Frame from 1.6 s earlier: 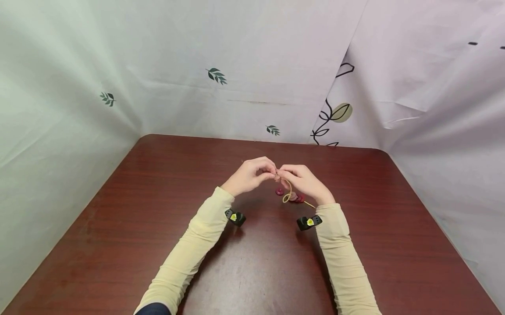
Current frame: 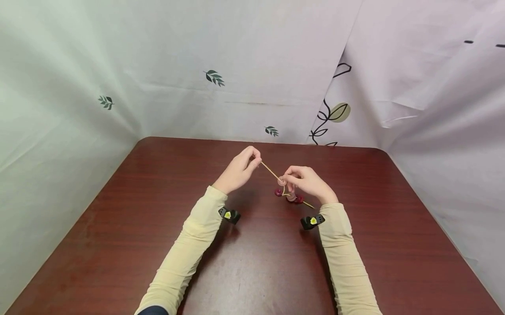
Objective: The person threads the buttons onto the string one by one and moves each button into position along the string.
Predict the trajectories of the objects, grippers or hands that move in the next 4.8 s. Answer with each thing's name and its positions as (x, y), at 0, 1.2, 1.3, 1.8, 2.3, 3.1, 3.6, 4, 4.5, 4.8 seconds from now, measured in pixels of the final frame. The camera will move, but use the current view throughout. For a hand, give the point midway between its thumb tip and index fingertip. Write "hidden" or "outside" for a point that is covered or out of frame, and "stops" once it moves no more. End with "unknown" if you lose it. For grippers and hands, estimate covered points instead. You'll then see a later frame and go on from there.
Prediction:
yellow string: (282, 182) (280, 183) (280, 183) (277, 188) (270, 190) (290, 187) stops
pale pink button: (281, 181) (288, 193) (289, 193) (285, 198) stops
dark red button: (279, 192) (279, 192) (279, 192) (279, 192) (279, 192) (279, 192) (274, 196) (271, 198) (270, 201) (269, 203)
left hand: (256, 160) (255, 157) (256, 158) (259, 161) (265, 168) (274, 177) (274, 200) (270, 203) (265, 209) (264, 210)
right hand: (280, 182) (289, 195) (290, 195) (287, 180) (266, 172) (280, 172) (279, 174) stops

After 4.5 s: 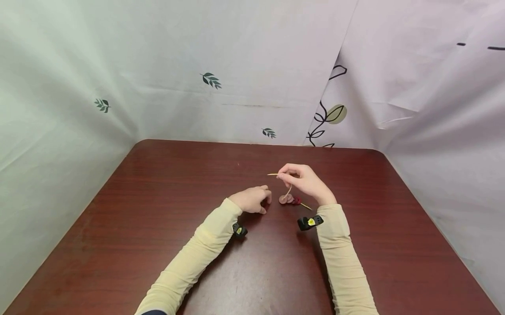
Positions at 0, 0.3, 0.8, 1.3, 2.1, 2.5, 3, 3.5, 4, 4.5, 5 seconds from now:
dark red button: (267, 203) (266, 204) (264, 207) (262, 200) (265, 176) (267, 173) (268, 173) (270, 175) stops
left hand: (263, 211) (262, 211) (261, 212) (261, 204) (266, 179) (266, 175) (267, 176) stops

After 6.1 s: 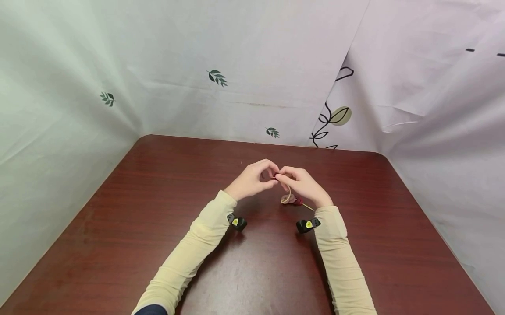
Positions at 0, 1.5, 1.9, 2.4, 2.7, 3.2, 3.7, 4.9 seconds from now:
yellow string: (289, 191) (288, 189) (288, 189) (285, 190) (284, 191) (278, 189) (277, 188) (273, 193)
dark red button: (276, 176) (279, 174) (280, 174) (281, 180) (281, 186) (281, 191) (282, 195) (275, 200)
left hand: (274, 179) (273, 178) (272, 174) (269, 169) (267, 168) (264, 168) (259, 165) (260, 167)
right hand: (275, 180) (277, 177) (280, 175) (280, 181) (280, 186) (280, 192) (281, 195) (304, 207)

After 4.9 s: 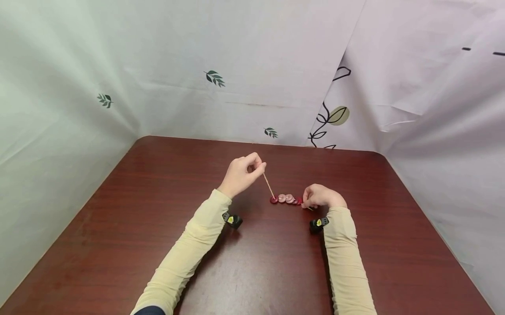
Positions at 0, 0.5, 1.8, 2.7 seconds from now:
pale pink button: (282, 199) (282, 199) (277, 201) (271, 196)
pale pink button: (289, 199) (289, 199) (279, 200) (273, 196)
red buttons: (297, 201) (297, 201) (281, 198) (277, 196)
left hand: (258, 167) (253, 165) (234, 176) (218, 188)
right hand: (303, 207) (303, 205) (291, 167) (308, 194)

